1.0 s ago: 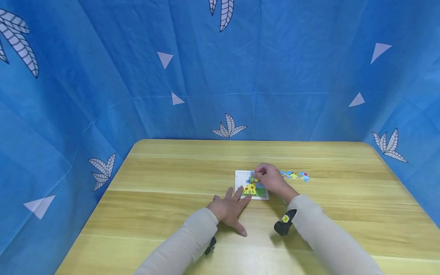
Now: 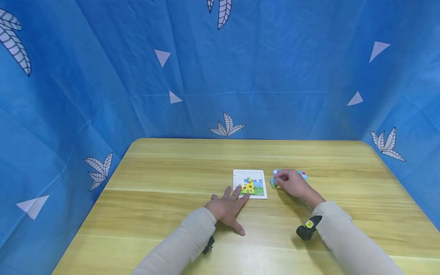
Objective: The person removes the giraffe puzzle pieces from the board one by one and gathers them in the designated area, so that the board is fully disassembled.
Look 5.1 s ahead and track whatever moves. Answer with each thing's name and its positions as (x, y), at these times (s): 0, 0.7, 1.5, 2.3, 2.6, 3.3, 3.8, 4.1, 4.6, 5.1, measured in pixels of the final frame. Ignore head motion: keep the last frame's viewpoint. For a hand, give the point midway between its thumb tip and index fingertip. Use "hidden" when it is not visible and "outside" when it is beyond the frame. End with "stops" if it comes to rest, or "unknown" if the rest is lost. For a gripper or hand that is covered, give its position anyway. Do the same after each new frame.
right hand: (275, 179) (280, 179) (277, 176) (255, 177) (251, 177) (250, 178) (250, 177) (250, 177) (249, 177) (254, 173)

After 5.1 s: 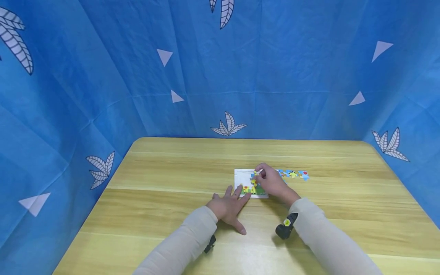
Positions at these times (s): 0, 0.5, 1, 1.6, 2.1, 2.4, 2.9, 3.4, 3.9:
yellow giraffe body puzzle piece: (255, 179) (268, 178) (283, 180) (293, 185) stops
right hand: (256, 173) (269, 172) (285, 174) (295, 181) (294, 182) (294, 182) (290, 177) (278, 176) (266, 177)

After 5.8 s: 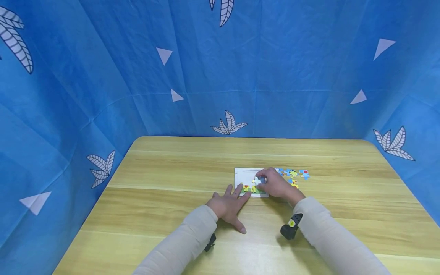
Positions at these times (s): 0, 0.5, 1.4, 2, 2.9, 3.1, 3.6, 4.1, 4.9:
light blue puzzle piece with yellow tab: (258, 181) (259, 181) (259, 184) (258, 185) (258, 179) (259, 177) (265, 177) (280, 176) (306, 181)
right hand: (257, 180) (258, 180) (259, 185) (259, 185) (258, 178) (259, 177) (266, 172) (282, 171) (308, 177)

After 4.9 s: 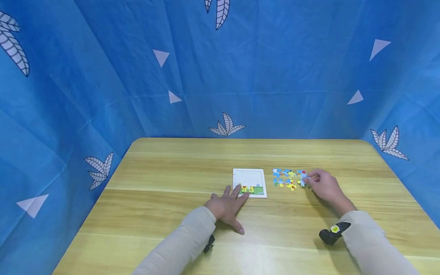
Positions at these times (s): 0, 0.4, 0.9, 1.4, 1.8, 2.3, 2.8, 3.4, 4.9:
right hand: (305, 177) (306, 180) (305, 180) (301, 174) (282, 172) (251, 179) (244, 183) stops

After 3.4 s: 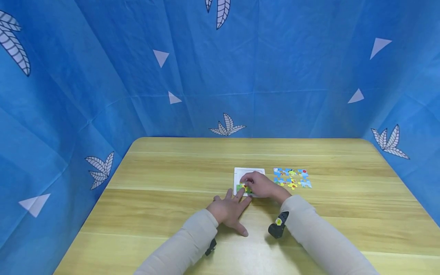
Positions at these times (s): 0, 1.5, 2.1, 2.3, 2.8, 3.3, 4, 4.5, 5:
green corner puzzle piece: (240, 187) (241, 187) (244, 183) (245, 180) (258, 178) (274, 182) (281, 193) stops
right hand: (244, 182) (243, 182) (247, 176) (250, 173) (262, 171) (275, 176) (282, 187) stops

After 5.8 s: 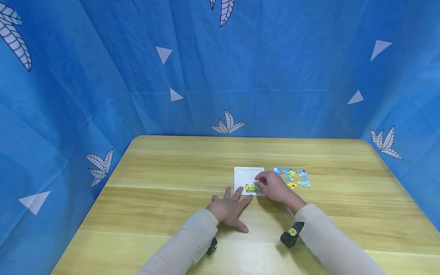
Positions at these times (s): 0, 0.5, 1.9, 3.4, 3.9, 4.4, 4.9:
green giraffe legs puzzle piece: (250, 188) (250, 188) (249, 187) (252, 182) (263, 181) (276, 182) (287, 184)
right hand: (257, 182) (253, 185) (254, 184) (257, 182) (267, 178) (280, 178) (292, 180)

